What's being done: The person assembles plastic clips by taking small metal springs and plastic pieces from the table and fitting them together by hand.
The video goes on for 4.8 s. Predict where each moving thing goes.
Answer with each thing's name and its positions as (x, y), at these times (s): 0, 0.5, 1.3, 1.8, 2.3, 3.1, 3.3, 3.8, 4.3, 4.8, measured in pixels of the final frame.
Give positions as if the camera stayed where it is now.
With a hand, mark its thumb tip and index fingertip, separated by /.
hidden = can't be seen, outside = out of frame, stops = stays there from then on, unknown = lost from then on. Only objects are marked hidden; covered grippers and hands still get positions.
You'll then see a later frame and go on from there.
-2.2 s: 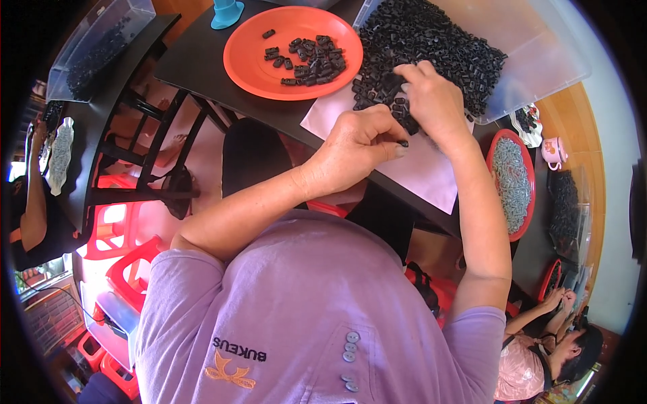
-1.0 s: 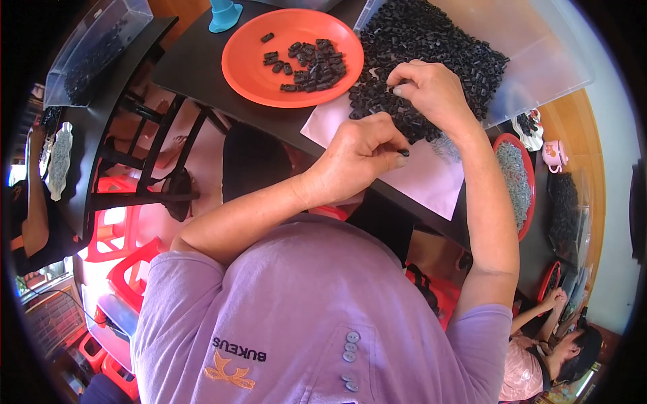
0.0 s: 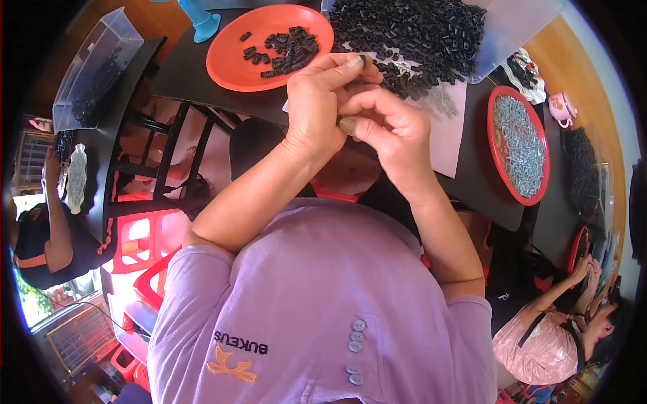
black plastic clip piece: (363, 60) (390, 84) (409, 108) (410, 111) (413, 112) (412, 113) (413, 113) (378, 88) (340, 66) (303, 49)
small pale metal clip plate: (385, 81) (386, 113) (412, 105) (411, 105) (415, 110) hidden hidden hidden hidden hidden
left hand: (352, 59)/(361, 61) (381, 86)/(388, 82) (408, 113)/(407, 115) (408, 117)/(407, 119) (407, 118)/(407, 119) (409, 120)/(409, 119) (406, 122)/(407, 120) (404, 117)/(402, 121) (373, 113)/(382, 108) (306, 49)/(300, 44)
right hand: (350, 120)/(347, 113) (394, 118)/(391, 113) (416, 107)/(410, 100) (421, 106)/(415, 90) (424, 110)/(414, 94) (431, 112)/(415, 98) (430, 115)/(416, 97) (426, 117)/(408, 105) (371, 120)/(379, 109) (452, 118)/(447, 107)

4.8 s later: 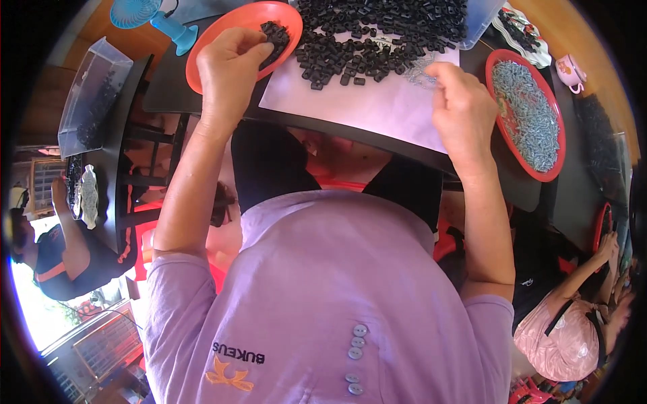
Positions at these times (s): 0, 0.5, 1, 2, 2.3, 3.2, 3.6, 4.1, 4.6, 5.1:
black plastic clip piece: hidden hidden hidden hidden (407, 106) (418, 110) (407, 107) (402, 102) (406, 110) (352, 89)
small metal spring: hidden (427, 98) (423, 102) (443, 99) (443, 105) (421, 110) hidden hidden hidden hidden
left hand: (272, 42)/(267, 38) (416, 98)/(420, 85) (412, 108)/(417, 97) (405, 114)/(407, 103) (398, 109)/(404, 97) (411, 115)/(406, 112) (401, 108)/(405, 113) (393, 104)/(401, 107) (400, 107)/(406, 108) (348, 96)/(350, 94)
right hand: (444, 87)/(435, 75) (439, 99)/(442, 74) (432, 106)/(432, 86) (456, 99)/(461, 81) (456, 105)/(460, 87) (432, 109)/(426, 92) (412, 117)/(416, 100) (405, 112)/(407, 96) (403, 118)/(410, 102) (398, 51)/(387, 50)

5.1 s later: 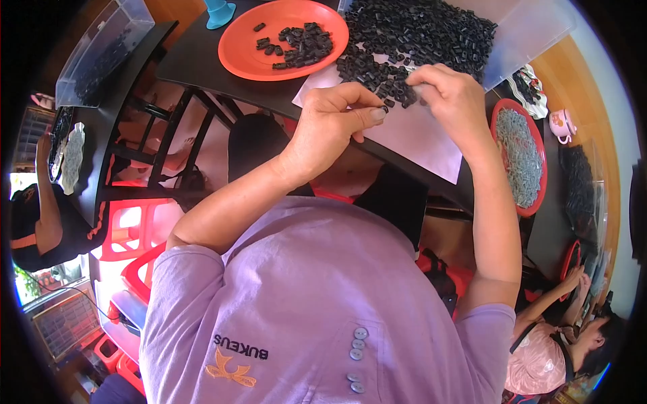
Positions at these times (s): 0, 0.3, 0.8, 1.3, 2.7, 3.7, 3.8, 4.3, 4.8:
black plastic clip piece: (385, 109) (379, 108) (381, 115) (381, 114) (416, 113) (418, 121) (418, 121) hidden hidden
small pale metal clip plate: hidden hidden hidden hidden (433, 106) (421, 115) (421, 116) hidden hidden
left hand: (381, 115)/(381, 113) (374, 114)/(375, 112) (379, 121)/(378, 116) (379, 122)/(379, 117) (411, 114)/(413, 114) (417, 124)/(418, 126) (414, 126)/(414, 130) stops
right hand: (427, 85)/(418, 81) (426, 60)/(416, 52) (431, 76)/(423, 73) (422, 76)/(418, 77) (441, 110)/(439, 106) (425, 118)/(424, 108) (427, 118)/(429, 104) (436, 122)/(430, 105) (432, 129)/(419, 123)

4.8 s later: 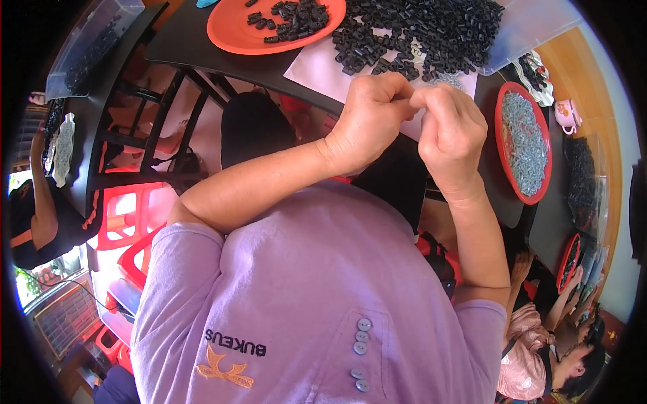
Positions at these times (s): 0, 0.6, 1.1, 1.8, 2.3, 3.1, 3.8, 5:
black plastic clip piece: hidden hidden hidden hidden (426, 100) (374, 47) (323, 10) hidden
left hand: (414, 104)/(411, 106) (416, 106)/(416, 104) (413, 106)/(411, 112) (415, 105)/(413, 109) (420, 103)/(418, 106) (414, 94)/(415, 103) (318, 15)/(319, 9) (425, 90)/(433, 88)
right hand: (436, 106)/(422, 97) (440, 101)/(429, 91) (430, 101)/(427, 97) (431, 106)/(424, 104) (445, 101)/(439, 88) (430, 100)/(419, 80) (468, 96)/(474, 82) (469, 105)/(472, 97)

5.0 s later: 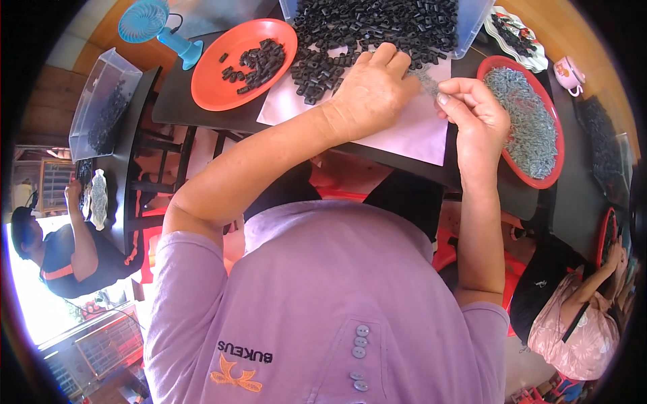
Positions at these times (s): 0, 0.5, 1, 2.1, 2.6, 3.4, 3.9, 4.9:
black plastic clip piece: hidden hidden hidden hidden (384, 110) (397, 112) (399, 114) (352, 111)
small metal spring: (435, 94) (429, 87) (429, 90) (431, 111) (434, 110) (420, 111) (401, 113) hidden
left hand: (397, 95)/(404, 91) (418, 92)/(420, 83) (412, 89)/(417, 82) (374, 82)/(376, 74) (384, 120)/(388, 105) (391, 117)/(388, 111) (394, 123)/(390, 119) (350, 119)/(356, 115)
right hand: (442, 97)/(442, 88) (434, 89)/(433, 76) (444, 93)/(446, 77) (442, 109)/(444, 93) (441, 108)/(443, 92) (424, 110)/(422, 94) (412, 117)/(402, 101) (419, 83)/(411, 77)

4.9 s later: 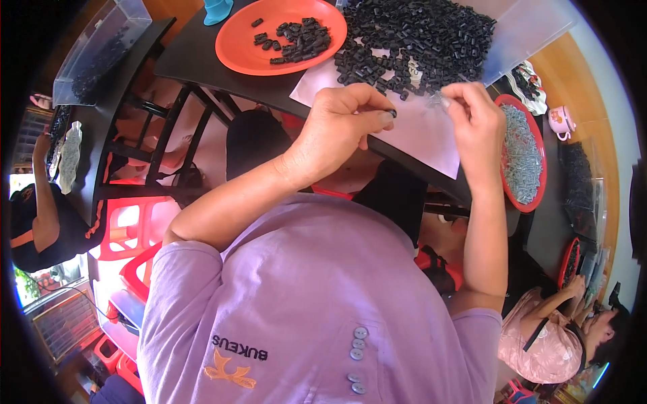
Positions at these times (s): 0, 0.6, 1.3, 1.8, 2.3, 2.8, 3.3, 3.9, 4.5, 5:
black plastic clip piece: (391, 113) (382, 93) (407, 66) (418, 73) (413, 96) (412, 102) (411, 105) (411, 110) (413, 118) (417, 118)
small pale metal clip plate: hidden (421, 80) hidden hidden (427, 107) (418, 100) (416, 102) (414, 107) hidden hidden
left hand: (390, 120)/(393, 118) (379, 97)/(382, 96) (399, 66)/(404, 70) (406, 74)/(410, 77) (409, 100)/(410, 97) (408, 109)/(408, 106) (406, 109)/(405, 110) (404, 113)/(405, 115) (407, 124)/(408, 125) (411, 124)/(411, 128)
right hand: (451, 104)/(446, 98) (433, 84)/(422, 79) (375, 134)/(376, 125) (387, 136)/(388, 130) (427, 113)/(424, 110) (426, 103)/(420, 99) (426, 104)/(417, 97) (420, 109)/(421, 93) (431, 116)/(419, 98) (436, 116)/(421, 102)

